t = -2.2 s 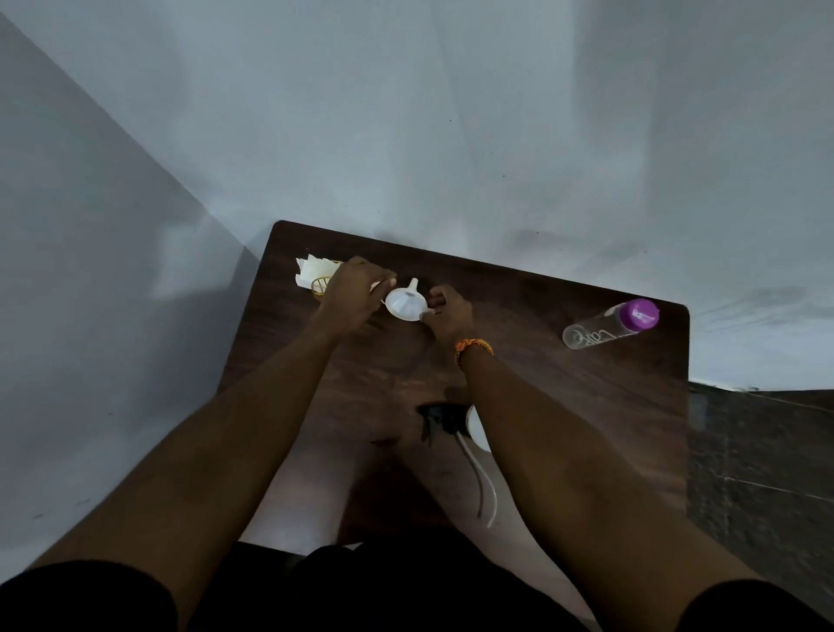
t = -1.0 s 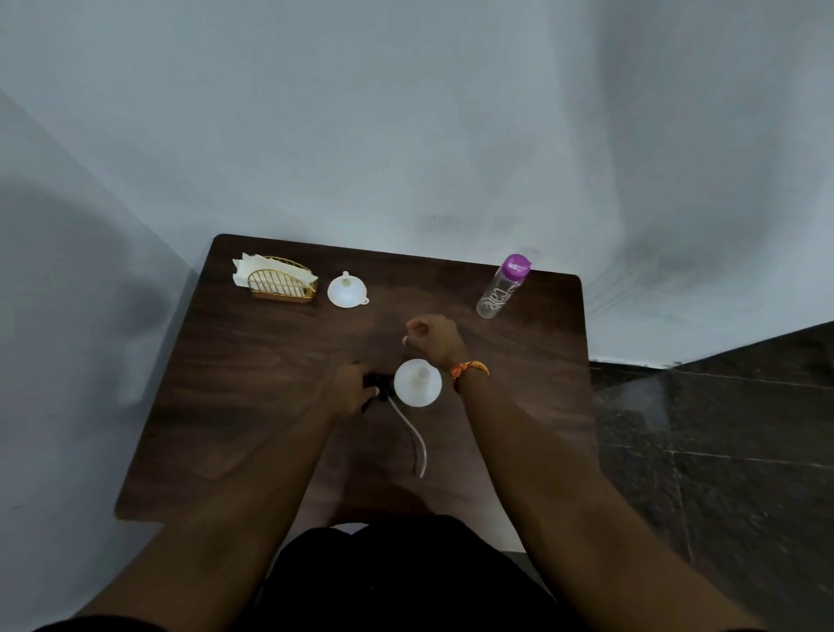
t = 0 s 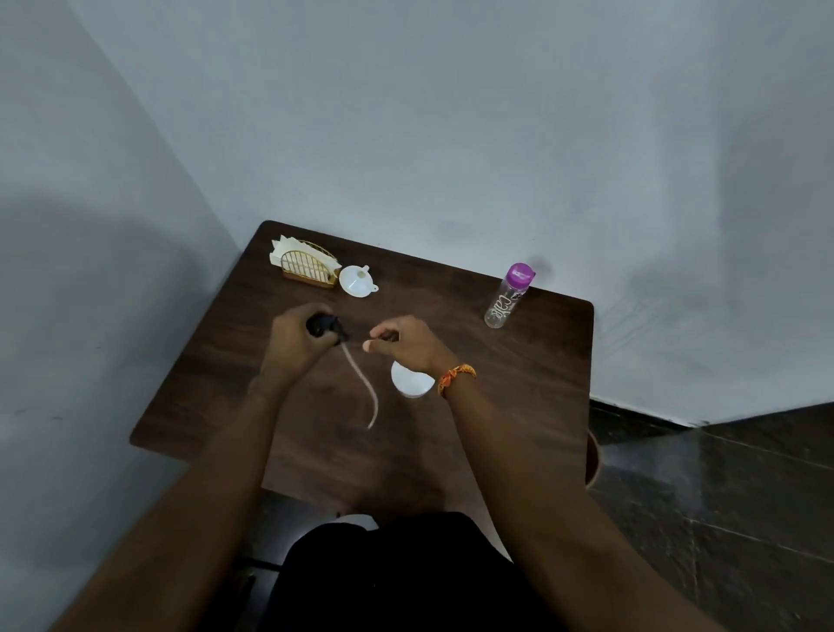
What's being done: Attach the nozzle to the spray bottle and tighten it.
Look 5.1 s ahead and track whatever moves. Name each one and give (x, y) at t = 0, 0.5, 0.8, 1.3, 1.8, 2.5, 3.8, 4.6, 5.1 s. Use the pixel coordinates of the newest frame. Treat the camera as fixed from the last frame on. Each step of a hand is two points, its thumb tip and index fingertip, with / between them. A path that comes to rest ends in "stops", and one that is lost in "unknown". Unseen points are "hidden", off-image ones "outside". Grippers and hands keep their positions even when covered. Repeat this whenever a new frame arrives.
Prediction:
black spray nozzle with tube: (325, 326) (417, 269) (450, 266) (456, 266) (471, 271) (475, 271) (411, 348) (406, 354) (406, 355)
left hand: (332, 339)/(331, 316) (388, 286)/(383, 246) (406, 366)/(416, 341) (418, 368)/(415, 355) (414, 368)/(414, 354) (416, 362)/(415, 353) (404, 361)/(410, 352) (421, 359)/(421, 348) (418, 357)/(418, 346)
right hand: (369, 345)/(372, 343) (416, 318)/(424, 336) (436, 312)/(439, 331) (435, 313)/(434, 330) (442, 309)/(439, 323) (445, 305)/(442, 313) (411, 365)/(417, 350) (415, 368)/(421, 372) (410, 365)/(413, 356)

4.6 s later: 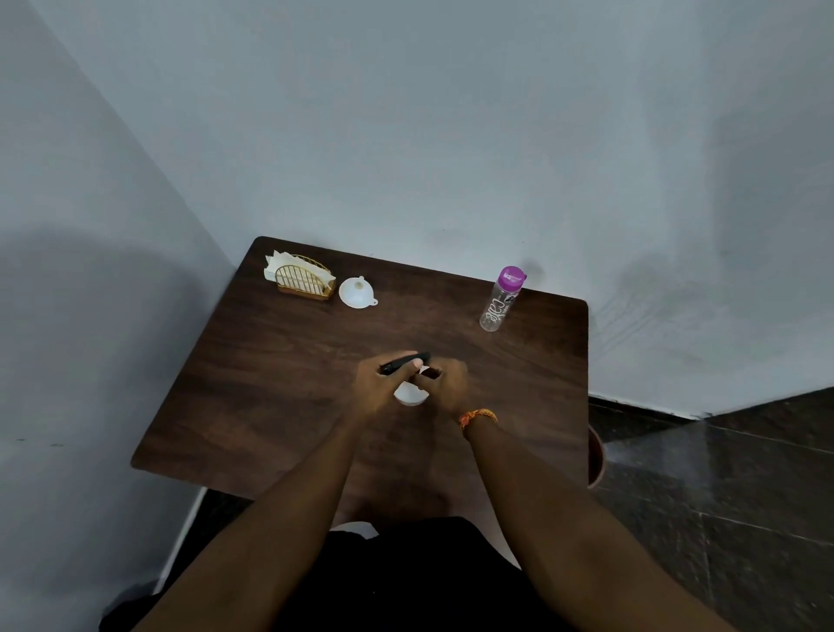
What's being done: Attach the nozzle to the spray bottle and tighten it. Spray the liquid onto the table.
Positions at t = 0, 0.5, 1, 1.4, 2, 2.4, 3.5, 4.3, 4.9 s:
black spray nozzle with tube: (403, 362) (402, 363) (404, 363) (402, 364) (404, 365) (403, 365) (403, 365) (411, 376) (452, 389)
white spray bottle: (410, 391) (409, 391) (410, 391) (411, 392) (412, 392) (410, 393) (407, 394) (407, 401) (419, 452)
left hand: (417, 366)/(417, 356) (414, 364)/(414, 353) (414, 365)/(412, 355) (415, 366)/(411, 354) (416, 366)/(414, 356) (414, 365)/(413, 356) (415, 367)/(412, 355) (407, 390)/(395, 373) (451, 440)/(435, 398)
right hand: (413, 375)/(418, 379) (407, 373)/(409, 364) (409, 371)/(409, 363) (406, 373)/(409, 359) (415, 381)/(412, 368) (410, 381)/(422, 371) (406, 386)/(410, 368) (401, 389)/(411, 382) (428, 396)/(432, 389)

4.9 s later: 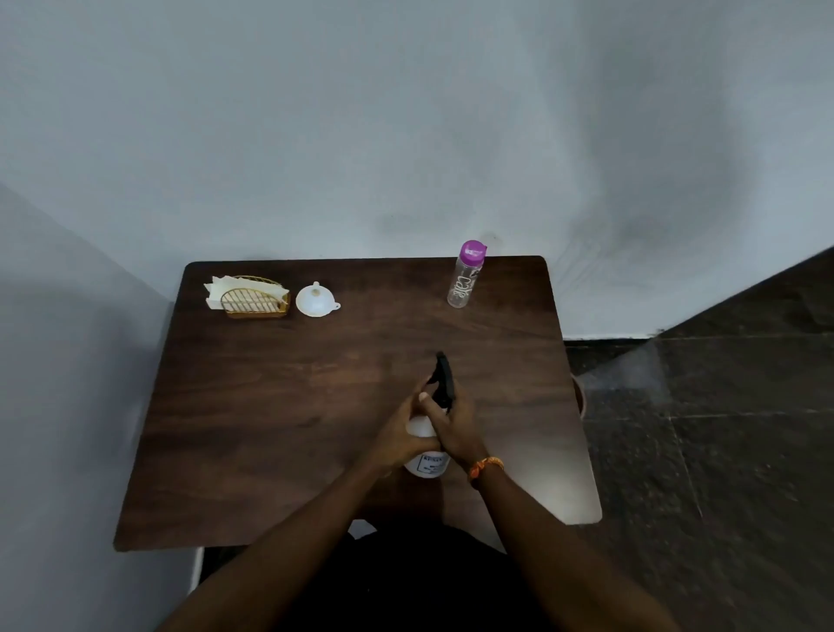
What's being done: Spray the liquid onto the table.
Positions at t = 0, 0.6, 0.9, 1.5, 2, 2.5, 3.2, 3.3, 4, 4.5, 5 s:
black spray nozzle with tube: (443, 379) (487, 439) (495, 460) (500, 478) (519, 521) (509, 501) (515, 505) (518, 508) (527, 512) (521, 500) (513, 483)
white spray bottle: (426, 450) (462, 505) (477, 532) (488, 557) (504, 592) (492, 570) (500, 585) (501, 584) (515, 586) (510, 576) (494, 562)
left hand: (455, 431)/(426, 391) (452, 483)/(461, 422) (452, 483)/(472, 472) (449, 473)/(454, 440) (443, 461)/(444, 430) (506, 473)/(501, 484) (510, 477)/(507, 487) (514, 476)/(512, 490) (527, 483)/(521, 494) (521, 470)/(512, 483) (500, 461)/(506, 468)
right hand: (421, 392)/(423, 384) (462, 457)/(468, 434) (476, 479)/(478, 471) (482, 493)/(484, 493) (503, 540)/(501, 522) (493, 515)/(490, 494) (494, 519)/(491, 494) (498, 524)/(495, 505) (504, 514)/(508, 503) (496, 496)/(501, 500) (488, 484)/(489, 490)

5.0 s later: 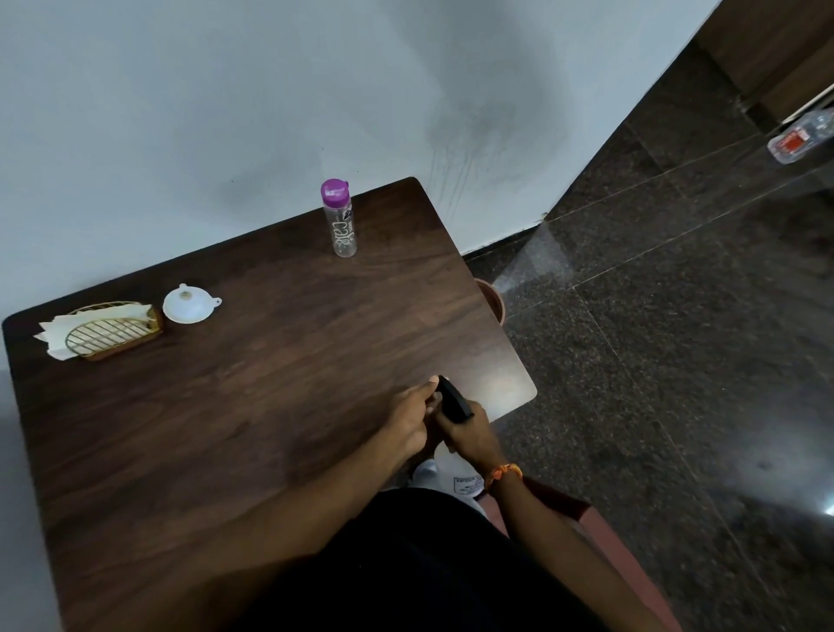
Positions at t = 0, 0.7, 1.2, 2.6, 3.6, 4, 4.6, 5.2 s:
black spray nozzle with tube: (453, 399) (462, 413) (489, 417) (414, 376) (467, 402) (434, 395) (280, 287) (238, 228)
white spray bottle: (459, 472) (465, 482) (488, 485) (456, 432) (502, 461) (467, 454) (293, 329) (251, 272)
left hand: (436, 385)/(444, 388) (448, 387)/(463, 397) (484, 394)/(490, 401) (351, 364)/(368, 380) (342, 355)/(352, 370) (336, 360)/(347, 375) (253, 347)/(262, 351) (194, 341)/(196, 340)
right hand: (431, 409)/(434, 414) (443, 420)/(447, 426) (468, 422)/(472, 425) (401, 398)/(408, 396) (454, 421)/(457, 415) (421, 406)/(425, 409) (259, 294)/(259, 277) (217, 233)/(218, 216)

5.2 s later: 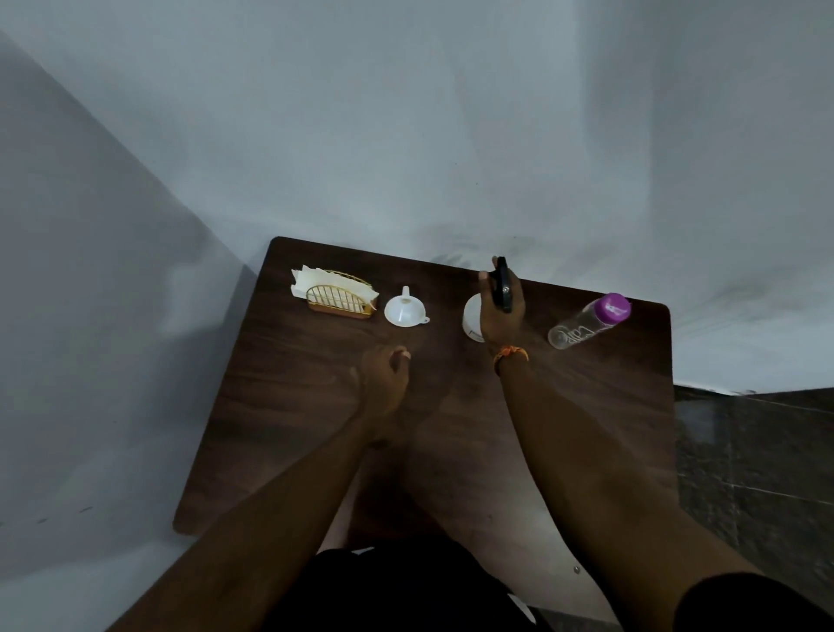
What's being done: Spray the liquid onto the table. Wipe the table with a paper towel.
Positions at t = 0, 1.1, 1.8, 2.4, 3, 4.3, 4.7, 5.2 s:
white paper towel: hidden (337, 284) (364, 283) (556, 491) (603, 511) (617, 565) (587, 535) (662, 506)
left hand: (402, 355)/(401, 352) (316, 275)/(317, 266) (345, 285)/(349, 286) (559, 465)/(568, 465) (573, 523)/(585, 506) (591, 613)/(591, 580) (565, 586)/(569, 549) (643, 533)/(652, 505)
right hand: (480, 278)/(490, 265) (362, 290)/(364, 283) (381, 295)/(383, 275) (569, 505)/(574, 486) (619, 530)/(619, 509) (622, 593)/(638, 566) (578, 569)/(592, 527) (640, 527)/(662, 498)

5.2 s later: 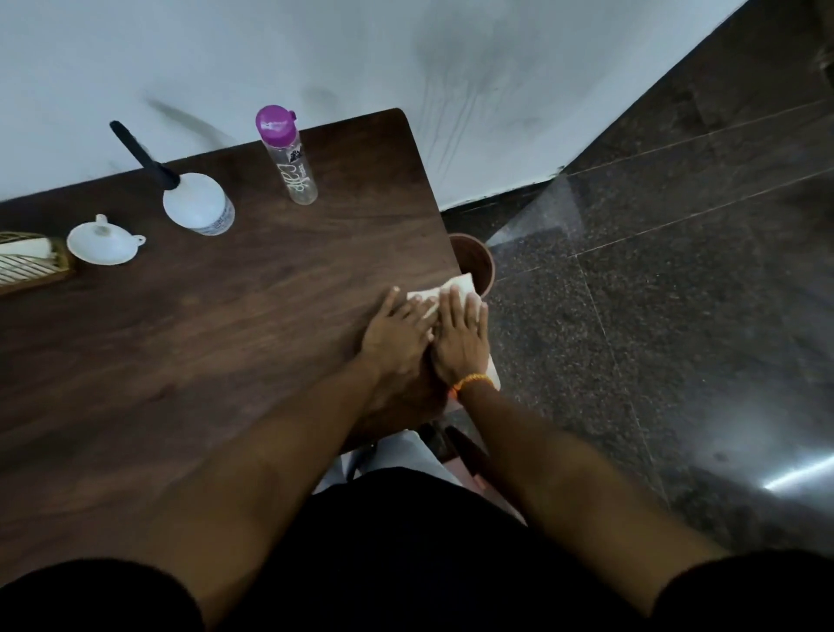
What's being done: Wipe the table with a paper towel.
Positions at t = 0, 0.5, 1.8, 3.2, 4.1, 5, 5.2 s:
white paper towel: (444, 302) (455, 361) (343, 310) (391, 347) (470, 350) (330, 349) (351, 368)
left hand: (429, 334)/(436, 306) (441, 408)/(445, 374) (339, 350)/(339, 325) (371, 383)/(379, 355) (457, 384)/(467, 352) (332, 401)/(325, 371) (345, 408)/(340, 392)
right hand: (435, 330)/(449, 296) (455, 385)/(461, 352) (345, 340)/(351, 300) (385, 367)/(402, 336) (468, 369)/(478, 339) (339, 374)/(325, 341) (360, 391)/(346, 366)

